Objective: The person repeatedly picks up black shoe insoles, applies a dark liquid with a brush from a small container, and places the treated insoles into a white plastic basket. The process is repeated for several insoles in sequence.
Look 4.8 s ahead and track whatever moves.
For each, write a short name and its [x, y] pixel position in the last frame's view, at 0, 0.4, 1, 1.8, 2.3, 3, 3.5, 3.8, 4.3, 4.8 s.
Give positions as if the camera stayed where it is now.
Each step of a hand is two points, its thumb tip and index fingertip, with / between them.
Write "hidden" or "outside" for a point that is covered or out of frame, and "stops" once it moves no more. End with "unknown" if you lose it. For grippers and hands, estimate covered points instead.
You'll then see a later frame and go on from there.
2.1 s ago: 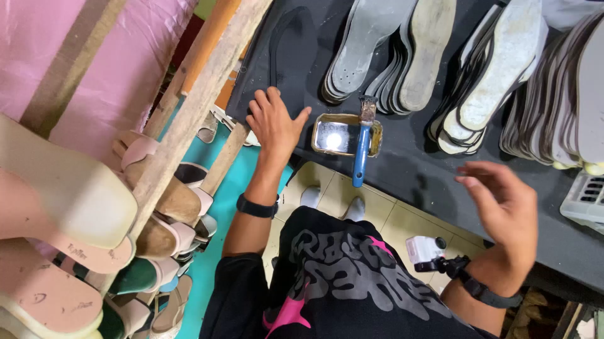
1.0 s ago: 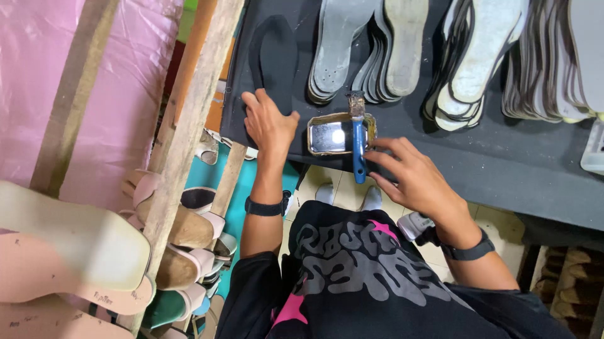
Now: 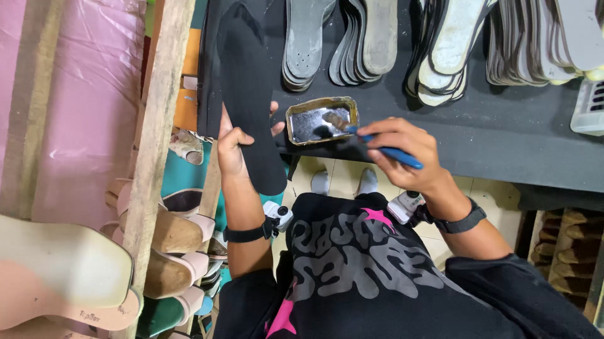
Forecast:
black insole: [250, 99] [253, 112] [260, 117] [278, 119] [313, 128] [314, 132] [312, 113] [308, 126] [304, 115] [302, 111]
blue-handled brush: [372, 140] [347, 138] [364, 139] [400, 139] [396, 105] [381, 125] [328, 170] [358, 139] [340, 187] [331, 190]
left hand: [247, 139]/[238, 87] [247, 136]/[245, 84] [248, 122]/[268, 89] [232, 111]/[295, 88] [276, 123]/[321, 93] [270, 117]/[328, 103] [252, 107]/[327, 95] [235, 111]/[321, 91] [230, 99]/[321, 84] [264, 79]/[326, 74]
right hand: [367, 146]/[372, 140] [343, 153]/[338, 142] [360, 145]/[360, 140] [392, 147]/[400, 136] [391, 126]/[408, 111] [373, 143]/[384, 136] [328, 195]/[332, 182] [353, 159]/[359, 151] [348, 208]/[341, 200] [332, 211]/[329, 201]

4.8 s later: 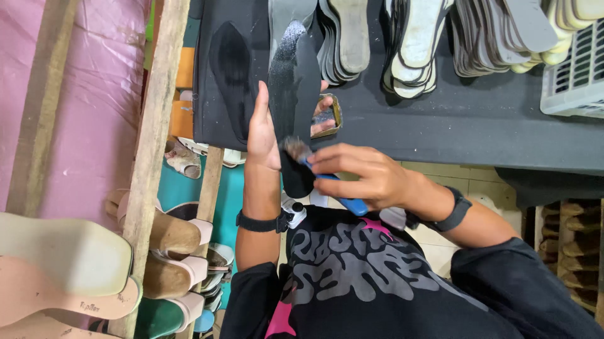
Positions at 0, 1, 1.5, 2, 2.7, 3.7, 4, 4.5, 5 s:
black insole: [293, 108] [302, 87] [298, 87] [320, 103] [320, 109] [324, 109] [324, 111] [319, 106] [314, 99]
blue-handled brush: [325, 176] [328, 157] [327, 194] [407, 88] [398, 104] [371, 102] [392, 95] [377, 133] [355, 168]
left hand: [257, 81]/[313, 74] [272, 50]/[322, 51] [268, 52]/[319, 52] [288, 68]/[344, 71] [294, 73]/[344, 77] [299, 79]/[336, 82] [296, 76]/[340, 76] [290, 71]/[341, 77] [281, 64]/[329, 65]
right hand: [325, 192]/[321, 180] [324, 174]/[322, 164] [331, 208]/[325, 199] [391, 93]/[403, 85] [388, 121]/[391, 113] [370, 120]/[369, 105] [382, 109]/[385, 101] [372, 145]/[371, 136] [356, 180]/[354, 170]

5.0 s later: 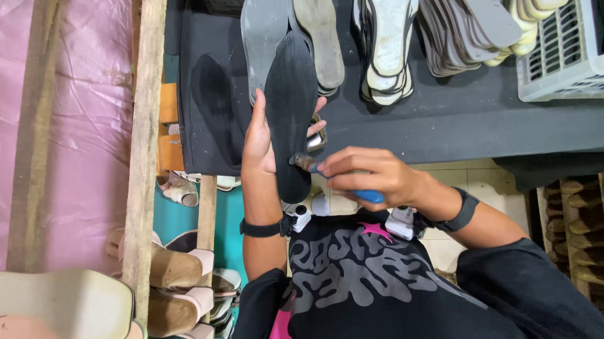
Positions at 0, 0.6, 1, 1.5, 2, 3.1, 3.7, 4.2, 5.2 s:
black insole: [292, 116] [288, 112] [290, 105] [303, 107] [304, 102] [312, 96] [301, 96] [292, 97] [269, 117]
blue-handled brush: [337, 179] [329, 189] [323, 181] [354, 140] [346, 182] [358, 197] [369, 194] [358, 193] [315, 151]
left hand: [254, 89]/[301, 82] [253, 85]/[297, 78] [258, 75]/[306, 73] [269, 75]/[319, 73] [271, 70]/[319, 67] [281, 62]/[327, 60] [260, 57]/[302, 46] [247, 55]/[292, 38] [229, 99]/[273, 81]
right hand: [340, 190]/[335, 181] [332, 198]/[325, 193] [321, 199]/[318, 191] [343, 155]/[347, 146] [344, 196]/[344, 192] [356, 202]/[359, 195] [360, 198]/[364, 191] [350, 194]/[352, 189] [337, 168]/[311, 154]

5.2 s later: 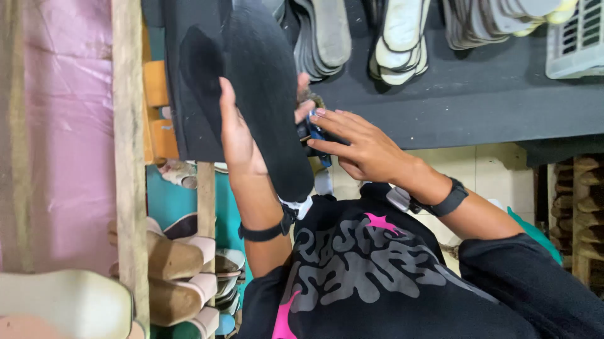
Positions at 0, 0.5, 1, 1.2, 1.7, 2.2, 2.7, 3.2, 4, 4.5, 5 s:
black insole: [267, 102] [407, 120] outside outside outside outside outside outside hidden hidden hidden
black insole: [202, 77] [202, 77] [202, 77] [202, 77] [202, 77] [202, 77] [202, 77] [202, 77] [202, 77] [202, 77] [189, 89]
blue-handled brush: [319, 134] [290, 128] stops
left hand: [221, 82]/[270, 60] [382, 77]/[418, 75] outside outside outside [540, 59]/[546, 59] [545, 51]/[553, 53] [520, 61]/[522, 59] [258, 183]/[265, 169] [196, 126]/[170, 124] [209, 112]/[177, 117]
right hand: [342, 154]/[314, 140] [490, 108]/[502, 75] outside outside unknown

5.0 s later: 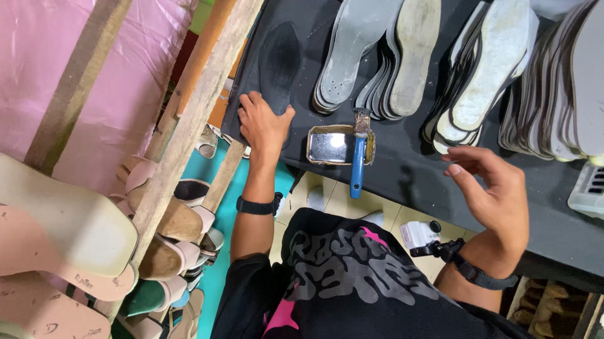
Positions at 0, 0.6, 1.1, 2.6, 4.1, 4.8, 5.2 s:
black insole: [278, 75] [286, 84] [298, 110] [299, 116] [430, 167] [488, 217] [477, 210]
blue-handled brush: [359, 153] [359, 153] [373, 150] [388, 157] [509, 210] [602, 256] [514, 293]
left hand: [290, 106]/[260, 96] [288, 94]/[272, 106] [291, 128]/[291, 105] [271, 109]/[307, 95] [439, 132]/[498, 141] [527, 208]/[573, 217] [501, 209]/[573, 215]
right hand: [452, 166]/[454, 150] [386, 187]/[368, 167] [375, 173]/[363, 159] [387, 161]/[392, 156] [549, 233]/[578, 238] outside [560, 334]/[579, 336]

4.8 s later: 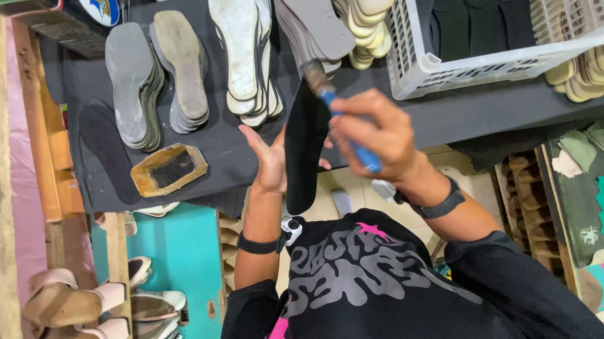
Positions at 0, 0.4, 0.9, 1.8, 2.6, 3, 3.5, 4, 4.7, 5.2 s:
black insole: [306, 141] [302, 143] [299, 148] [309, 145] [296, 127] [295, 110] [301, 112] [299, 121] [296, 121] [250, 118]
blue-handled brush: [342, 117] [331, 194] [334, 189] [373, 173] [365, 188] [346, 229] [357, 173] [376, 203] [375, 208] [287, 178]
left hand: [235, 130]/[312, 102] [228, 143]/[304, 102] [234, 143]/[303, 109] [273, 125]/[315, 101] [257, 104]/[307, 83] [255, 74]/[310, 56] [262, 76]/[319, 59] [260, 88]/[316, 70] [257, 90]/[310, 72] [205, 93]/[263, 74]
right hand: [339, 126]/[339, 118] [336, 206]/[328, 200] [346, 206]/[333, 198] [365, 184]/[366, 180] [358, 199]/[359, 197] [355, 241]/[345, 233] [356, 186]/[356, 180] [374, 212]/[372, 210] [371, 217]/[371, 213] [290, 192]/[285, 184]

